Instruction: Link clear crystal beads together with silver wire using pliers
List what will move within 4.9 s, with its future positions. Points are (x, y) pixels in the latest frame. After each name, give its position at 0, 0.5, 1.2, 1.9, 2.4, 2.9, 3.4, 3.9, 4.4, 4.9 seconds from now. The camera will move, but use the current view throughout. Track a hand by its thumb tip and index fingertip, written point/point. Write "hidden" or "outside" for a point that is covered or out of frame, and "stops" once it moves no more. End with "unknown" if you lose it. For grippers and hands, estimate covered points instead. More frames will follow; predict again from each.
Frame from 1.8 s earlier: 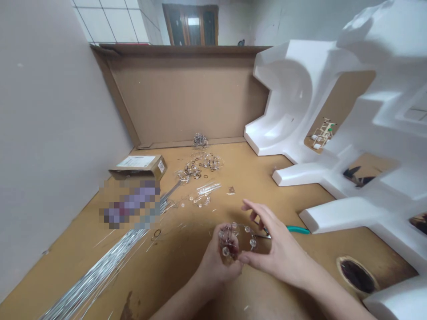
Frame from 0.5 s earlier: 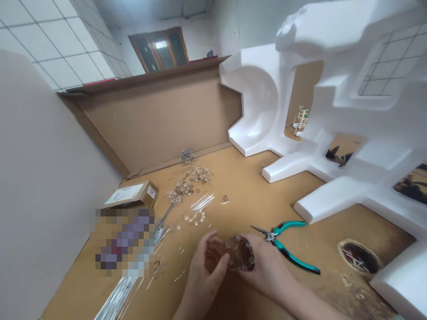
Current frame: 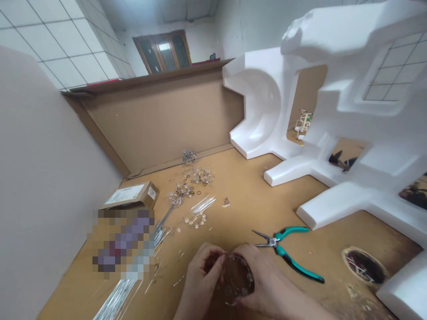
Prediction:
left hand: (226, 254)/(226, 259) (227, 262)/(229, 262) (180, 228)/(182, 232) (204, 205)/(204, 208) (229, 221)/(229, 229) (234, 221)/(231, 226) (239, 221)/(234, 225) (244, 222)/(238, 224) (239, 229)/(234, 229) (240, 224)/(236, 226)
right hand: (235, 302)/(233, 264) (251, 314)/(236, 243) (250, 204)/(243, 211) (247, 215)/(238, 208) (238, 224)/(235, 230) (237, 224)/(237, 227) (242, 229)/(242, 229) (243, 221)/(245, 227) (244, 228)/(247, 229) (242, 226)/(245, 224)

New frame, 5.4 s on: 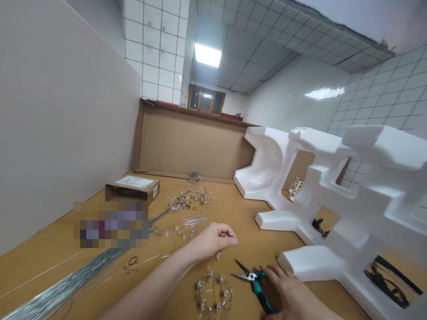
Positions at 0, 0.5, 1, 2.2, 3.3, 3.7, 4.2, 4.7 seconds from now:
green-handled needle-nose pliers: (258, 282) (260, 276) (273, 250) (275, 251) (260, 249) (258, 249) (261, 257) (259, 268)
short silver wire piece: (239, 244) (236, 243) (233, 242) (233, 244) (231, 233) (231, 235) (234, 235) (222, 230)
left hand: (240, 241)/(236, 244) (238, 238)/(233, 241) (234, 238)/(230, 239) (233, 241)/(224, 246) (235, 230)/(225, 237) (235, 233)/(226, 238) (234, 234)/(229, 242) (220, 230)/(217, 237)
right hand: (275, 318)/(259, 267) (275, 296)/(265, 281) (279, 247)/(271, 238) (296, 259)/(282, 256) (279, 247)/(258, 234) (280, 247)/(258, 236) (283, 270)/(269, 268) (267, 281)/(260, 269)

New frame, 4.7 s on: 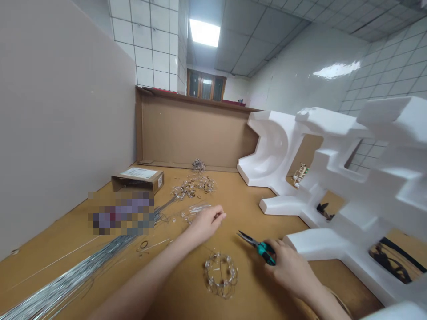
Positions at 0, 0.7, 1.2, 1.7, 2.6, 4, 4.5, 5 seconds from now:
short silver wire piece: (226, 216) (231, 241) (230, 239) (230, 243) (232, 262) hidden hidden hidden
left hand: (225, 216)/(222, 223) (231, 243)/(230, 249) (221, 238)/(223, 241) (219, 261)/(225, 255) (219, 263)/(221, 262) (225, 259)/(225, 246) (219, 250)/(224, 248) (217, 251)/(223, 251)
right hand: (271, 262)/(264, 251) (232, 238)/(231, 248) (231, 240)/(231, 249) (233, 239)/(233, 248) (236, 263)/(237, 272) (231, 251)/(232, 258) (228, 255)/(226, 250) (231, 260)/(225, 261)

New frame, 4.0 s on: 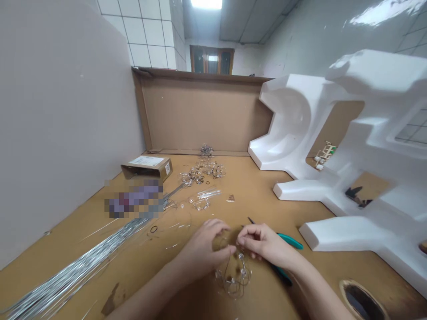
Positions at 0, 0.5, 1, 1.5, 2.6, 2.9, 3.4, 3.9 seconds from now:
crystal bead and wire ring: (233, 270) (227, 265) (226, 265) (226, 268) (228, 271) (227, 270) (227, 270) (227, 277)
green-handled needle-nose pliers: (280, 247) (280, 247) (280, 247) (280, 247) (280, 247) (280, 247) (267, 245) (269, 243)
left hand: (232, 248)/(232, 234) (225, 238)/(232, 236) (223, 239)/(231, 239) (224, 243)/(229, 249) (225, 242)/(226, 249) (224, 239)/(225, 245) (226, 239)/(225, 245) (229, 244)/(228, 250)
right hand: (238, 240)/(240, 247) (236, 243)/(234, 238) (240, 247)/(233, 248) (239, 249)/(234, 254) (241, 252)/(233, 254) (240, 250)/(233, 252) (286, 270)/(275, 234) (286, 259)/(274, 241)

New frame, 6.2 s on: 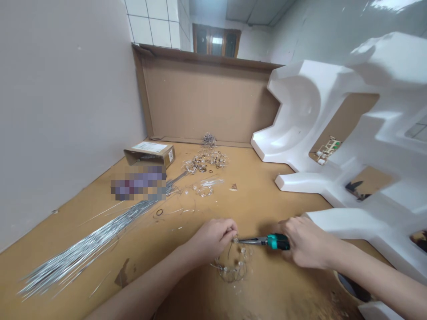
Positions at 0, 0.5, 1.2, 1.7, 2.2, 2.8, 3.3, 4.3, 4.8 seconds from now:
crystal bead and wire ring: (232, 260) (231, 258) (229, 260) (235, 261) (239, 263) (240, 269) (242, 269) (243, 272) (243, 272)
green-handled needle-nose pliers: (272, 242) (276, 237) (273, 227) stops
left hand: (235, 231)/(235, 238) (233, 230)/(235, 236) (217, 230)/(221, 225) (225, 244)/(224, 241) (233, 243)/(232, 244) (228, 245)/(229, 247) (230, 246)/(233, 245) (231, 251)/(234, 249) (231, 250)/(234, 250)
right hand: (291, 250)/(286, 247) (291, 246)/(277, 238) (236, 245)/(231, 243) (238, 236)/(237, 248) (240, 238)/(239, 248) (244, 243)/(238, 252) (245, 240)/(239, 247) (244, 243)/(243, 251) (242, 244)/(242, 252)

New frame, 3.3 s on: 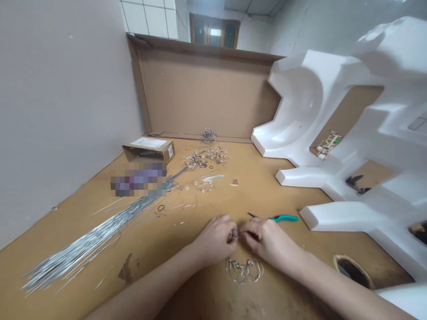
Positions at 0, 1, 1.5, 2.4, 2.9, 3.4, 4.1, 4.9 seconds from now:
green-handled needle-nose pliers: (276, 220) (276, 220) (276, 220) (276, 220) (276, 220) (276, 220) (276, 220) (273, 229)
left hand: (231, 239)/(235, 239) (233, 245)/(236, 242) (233, 244)/(236, 244) (235, 243)/(234, 244) (232, 245)/(232, 244) (232, 245)/(234, 244) (234, 246)/(236, 246) (241, 226)/(242, 241)
right hand: (247, 234)/(241, 241) (246, 237)/(245, 245) (244, 238)/(244, 246) (244, 241)/(243, 248) (245, 243)/(248, 250) (249, 240)/(249, 251) (248, 234)/(251, 242) (286, 247)/(271, 216)

